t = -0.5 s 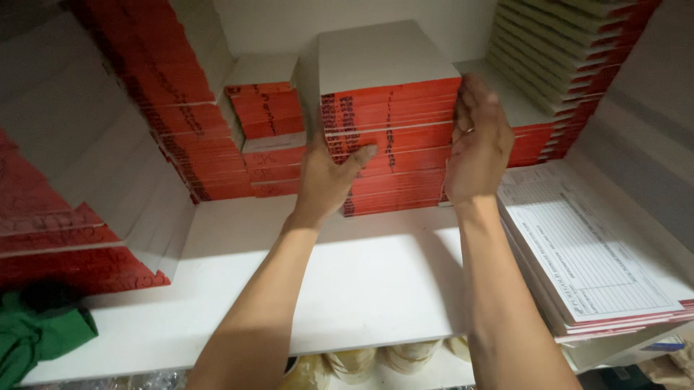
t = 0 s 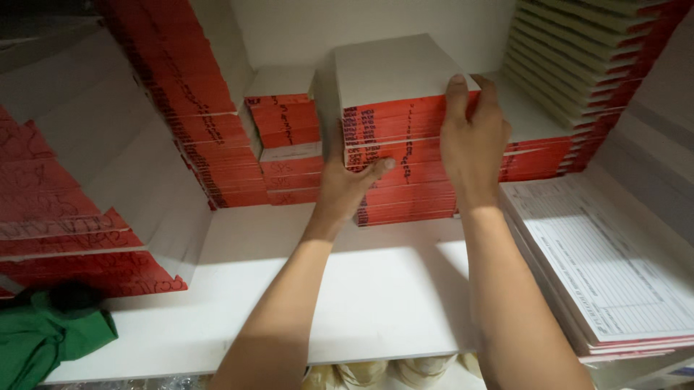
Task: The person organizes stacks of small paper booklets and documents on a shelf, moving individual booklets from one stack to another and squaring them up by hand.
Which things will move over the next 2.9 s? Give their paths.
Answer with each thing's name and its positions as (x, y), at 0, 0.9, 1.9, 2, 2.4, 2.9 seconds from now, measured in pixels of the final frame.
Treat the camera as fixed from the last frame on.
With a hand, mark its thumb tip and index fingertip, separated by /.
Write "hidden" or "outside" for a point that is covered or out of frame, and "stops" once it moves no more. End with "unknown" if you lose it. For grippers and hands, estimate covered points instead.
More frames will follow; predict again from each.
left hand: (393, 167)/(370, 132) (385, 166)/(369, 139) (372, 146)/(337, 108) stops
right hand: (462, 85)/(467, 85) (460, 92)/(455, 90) (470, 93)/(463, 91) (470, 92)/(464, 91) (466, 91)/(468, 100) (489, 91)/(475, 86)

